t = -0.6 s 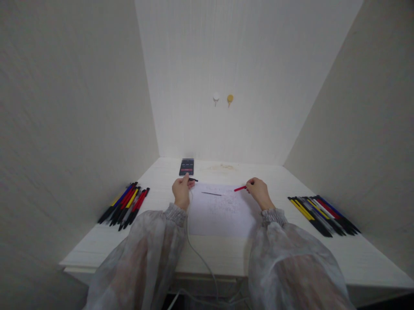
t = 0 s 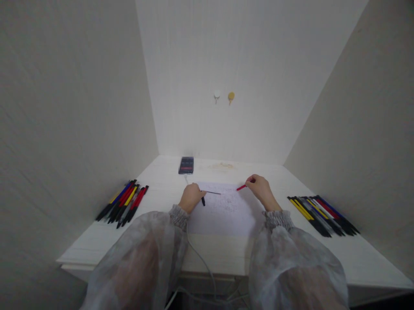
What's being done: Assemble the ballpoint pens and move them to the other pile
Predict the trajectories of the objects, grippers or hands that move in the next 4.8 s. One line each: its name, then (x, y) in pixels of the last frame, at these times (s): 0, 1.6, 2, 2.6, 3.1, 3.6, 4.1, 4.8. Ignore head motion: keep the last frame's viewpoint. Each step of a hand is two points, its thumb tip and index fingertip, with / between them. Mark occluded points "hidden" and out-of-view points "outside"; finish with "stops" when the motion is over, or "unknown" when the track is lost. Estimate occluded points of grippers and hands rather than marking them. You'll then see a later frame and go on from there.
red pen barrel: (243, 186) hidden (247, 198) (248, 201) (250, 203) (249, 202) (250, 200) (256, 203)
thin ink refill: (212, 193) (218, 199) (215, 197) (225, 198) (224, 202) stops
left hand: (204, 191)/(199, 193) (209, 194)/(211, 193) (211, 195)/(210, 195) (214, 198)/(215, 199) (215, 200)/(215, 204) (215, 195)/(216, 198) (203, 195)/(200, 190) (201, 178)/(197, 181)
right hand: (248, 183)/(247, 184) (236, 195)/(235, 196) (216, 200)/(216, 199) (227, 197)/(228, 201) (237, 190)/(239, 192) (241, 191)/(241, 192) (251, 198)/(250, 195) (269, 169)/(267, 174)

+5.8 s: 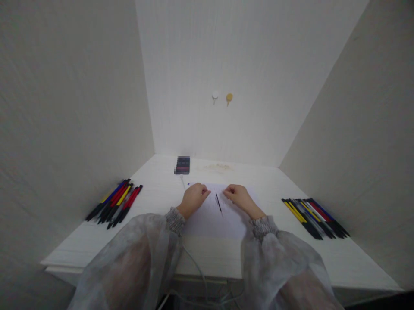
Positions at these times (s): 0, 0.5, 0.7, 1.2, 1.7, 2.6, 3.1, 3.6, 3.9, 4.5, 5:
thin ink refill: (219, 203) (220, 200) (221, 193) (221, 189) (219, 190) (210, 190) (208, 194) (208, 195) (208, 194) (210, 192) (210, 190)
left hand: (210, 191)/(207, 194) (212, 196)/(209, 197) (208, 189)/(206, 191) (202, 177)/(202, 181) (210, 183)/(209, 184) (202, 176)/(202, 181) (201, 176)/(201, 180) (200, 176)/(200, 180) (200, 177)/(200, 180) (203, 178)/(202, 182) (204, 179)/(202, 183)
right hand: (226, 192)/(227, 197) (226, 206)/(226, 204) (226, 201)/(226, 200) (218, 201)/(219, 203) (219, 202)/(220, 202) (213, 200)/(208, 204) stops

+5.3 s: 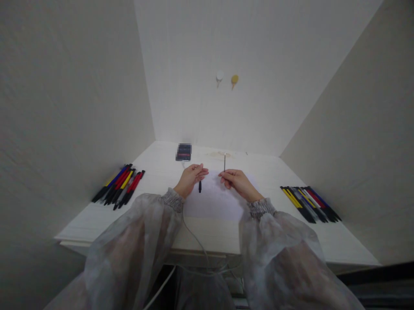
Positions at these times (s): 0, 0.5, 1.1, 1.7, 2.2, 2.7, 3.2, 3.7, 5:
thin ink refill: (224, 164) (234, 158) (216, 164) (221, 169) (221, 169) (215, 173) (216, 173) (210, 178) (213, 177)
small metal spring: (246, 153) (246, 153) (246, 153) (244, 146) (242, 140) hidden hidden hidden hidden
left hand: (204, 164)/(203, 168) (222, 162)/(220, 166) (219, 162)/(219, 166) (224, 165)/(222, 167) (224, 162)/(221, 163) (218, 168)/(219, 170) (208, 163)/(209, 165) (204, 164)/(205, 167) (213, 170)/(214, 175)
right hand: (222, 174)/(221, 179) (234, 166)/(235, 171) (255, 154)/(256, 154) unknown

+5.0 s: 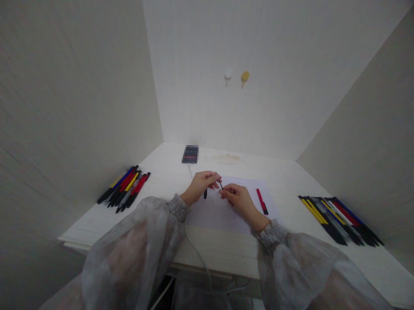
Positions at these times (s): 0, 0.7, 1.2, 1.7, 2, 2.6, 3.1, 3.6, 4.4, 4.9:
red pen barrel: (262, 201) (262, 201) (262, 201) (262, 201) (262, 201) (262, 201) (262, 201) (262, 201) (262, 201) (253, 199)
black pen grip tip: (205, 194) (205, 191) (205, 167) (207, 169) (207, 168) (220, 180) (224, 188) (215, 185) (213, 184) (212, 184)
thin ink refill: (220, 183) (223, 176) (215, 184) (215, 185) (216, 184) (227, 182) (229, 186) (222, 180) (218, 178) (217, 177)
left hand: (219, 175)/(221, 180) (212, 190)/(203, 191) (203, 162)/(208, 167) (205, 163)/(209, 168) (206, 164)/(209, 169) (218, 177)/(220, 180) (226, 194)/(229, 188) (224, 186)/(224, 189) (227, 184)/(223, 189) (225, 185)/(228, 183)
right hand: (221, 191)/(222, 195) (223, 188)/(223, 192) (218, 194)/(217, 198) (218, 195)/(219, 201) (219, 192)/(219, 199) (231, 181)/(232, 182) (230, 182)/(233, 180) (240, 181)/(241, 186) (226, 191)/(226, 188) (230, 184)/(233, 177)

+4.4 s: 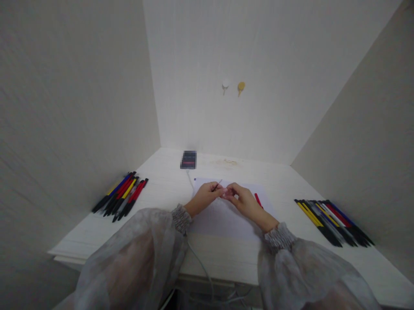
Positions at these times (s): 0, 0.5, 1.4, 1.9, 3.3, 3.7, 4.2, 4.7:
red pen barrel: (259, 201) (249, 200) (233, 199) (232, 199) (228, 192) (225, 194) (227, 198) (230, 189)
left hand: (227, 189)/(224, 194) (226, 191)/(228, 188) (226, 188)/(225, 186) (226, 190)/(226, 187) (218, 197)/(218, 184) (219, 197)/(222, 190) (222, 200)/(224, 199) (219, 190)/(219, 191)
right hand: (226, 196)/(226, 193) (230, 189)/(233, 182) (230, 196)/(230, 197) (229, 196)/(228, 196) (229, 193)/(225, 192) (228, 197)/(225, 195) (229, 197)/(227, 204) (235, 190)/(233, 187)

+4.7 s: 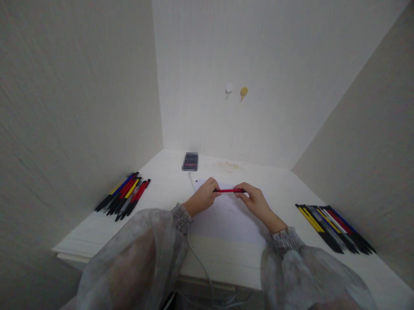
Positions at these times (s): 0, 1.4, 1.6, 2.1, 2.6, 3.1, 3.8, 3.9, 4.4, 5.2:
red pen barrel: (232, 191) (229, 193) (229, 194) (227, 195) (224, 196) (224, 195) (221, 193) stops
black pen grip tip: (215, 191) (216, 192) (215, 193) (215, 193) (214, 191) (212, 186) (207, 176) stops
left hand: (220, 193)/(220, 193) (220, 197)/(222, 190) (219, 197)/(221, 192) (218, 196)/(223, 181) (217, 192)/(217, 193) (216, 189)/(215, 188) (214, 180)/(209, 166) (214, 179)/(205, 167) (215, 178)/(213, 175) (215, 179)/(212, 180)
right hand: (237, 193)/(234, 190) (237, 189)/(236, 191) (237, 189)/(236, 196) (234, 191)/(234, 201) (228, 197)/(229, 205) (228, 197)/(228, 205) (222, 200)/(223, 199) (223, 199)/(223, 199) (224, 198)/(225, 198) (227, 198)/(224, 198)

